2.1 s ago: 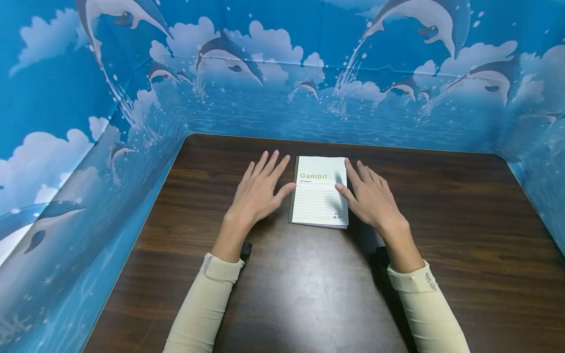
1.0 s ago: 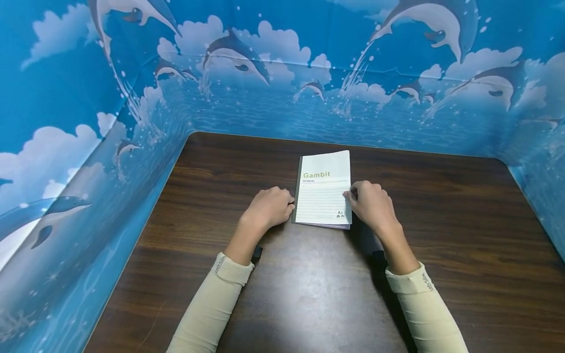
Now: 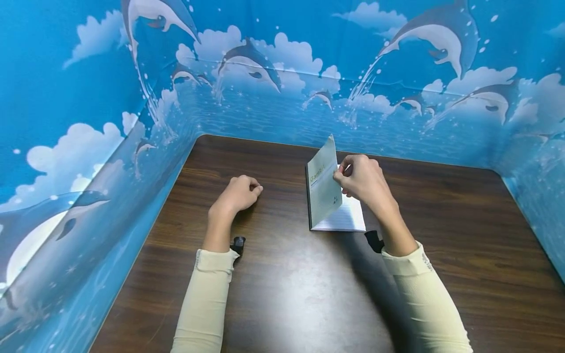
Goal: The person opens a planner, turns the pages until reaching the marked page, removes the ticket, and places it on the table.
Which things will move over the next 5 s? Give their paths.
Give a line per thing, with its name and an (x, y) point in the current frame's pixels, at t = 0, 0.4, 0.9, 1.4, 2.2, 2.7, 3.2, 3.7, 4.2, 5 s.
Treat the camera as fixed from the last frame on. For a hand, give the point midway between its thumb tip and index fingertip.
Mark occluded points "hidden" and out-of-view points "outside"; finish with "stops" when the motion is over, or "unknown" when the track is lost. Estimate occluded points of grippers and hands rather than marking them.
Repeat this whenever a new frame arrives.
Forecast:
white Gambit notebook planner: (328, 196) (319, 204) (312, 192) (306, 195) (308, 197) stops
right hand: (333, 176) (298, 174) (260, 186) (250, 199) (291, 194) (311, 189) (339, 182) (342, 187) (347, 186) (352, 190)

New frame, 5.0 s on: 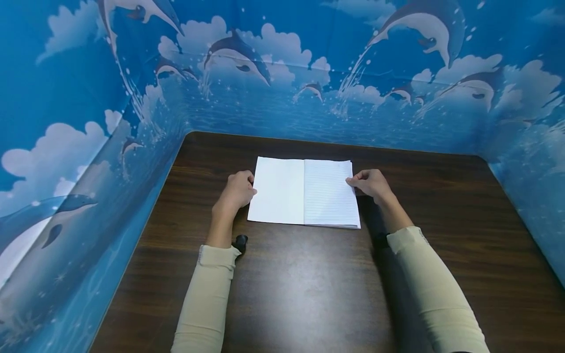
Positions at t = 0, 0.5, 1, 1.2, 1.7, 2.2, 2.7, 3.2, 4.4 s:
right hand: (344, 183) (345, 180) (345, 171) (342, 165) (323, 153) (289, 151) (256, 163) (250, 177) (307, 172)

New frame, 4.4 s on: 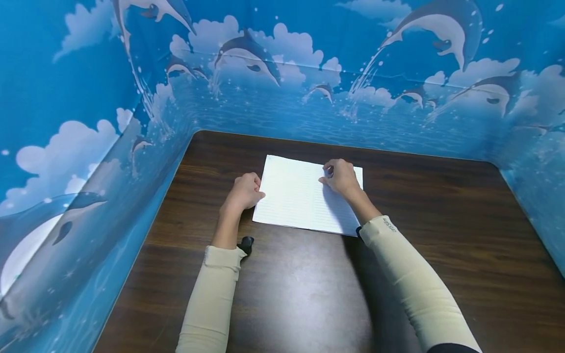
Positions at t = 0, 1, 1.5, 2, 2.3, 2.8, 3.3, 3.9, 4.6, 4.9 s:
right hand: (315, 173) (347, 177) (346, 178) (354, 179) (355, 180) (357, 173) (353, 165) (333, 148) (288, 144) (274, 150)

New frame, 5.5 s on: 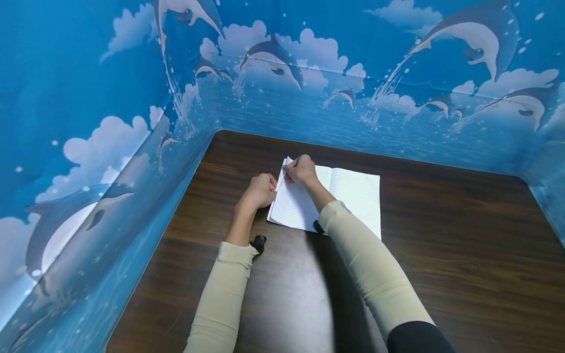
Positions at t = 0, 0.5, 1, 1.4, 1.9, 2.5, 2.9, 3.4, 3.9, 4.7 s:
right hand: (277, 170) (277, 175) (306, 182) (337, 181) (364, 187) (366, 190) (367, 191) (372, 193) (372, 193) (372, 178)

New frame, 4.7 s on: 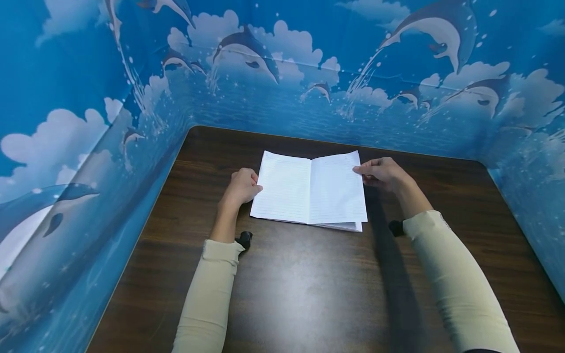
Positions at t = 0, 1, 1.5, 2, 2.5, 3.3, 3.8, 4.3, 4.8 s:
right hand: (349, 170) (304, 137) (265, 152) (257, 168) (257, 171) (310, 170) (341, 172) (342, 176) (347, 177)

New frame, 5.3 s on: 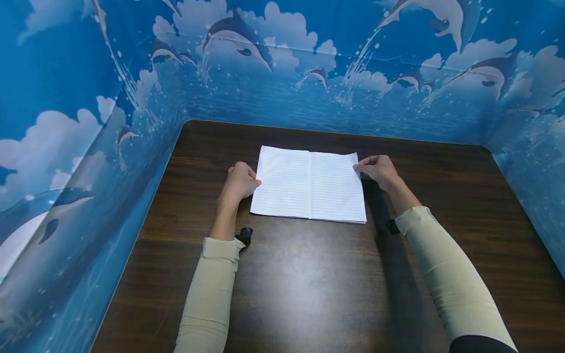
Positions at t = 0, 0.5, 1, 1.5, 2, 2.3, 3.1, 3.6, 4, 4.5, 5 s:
right hand: (350, 168) (351, 165) (352, 157) (345, 144) (323, 131) (301, 128) (259, 148) (257, 158) (258, 163) (278, 166) (318, 164)

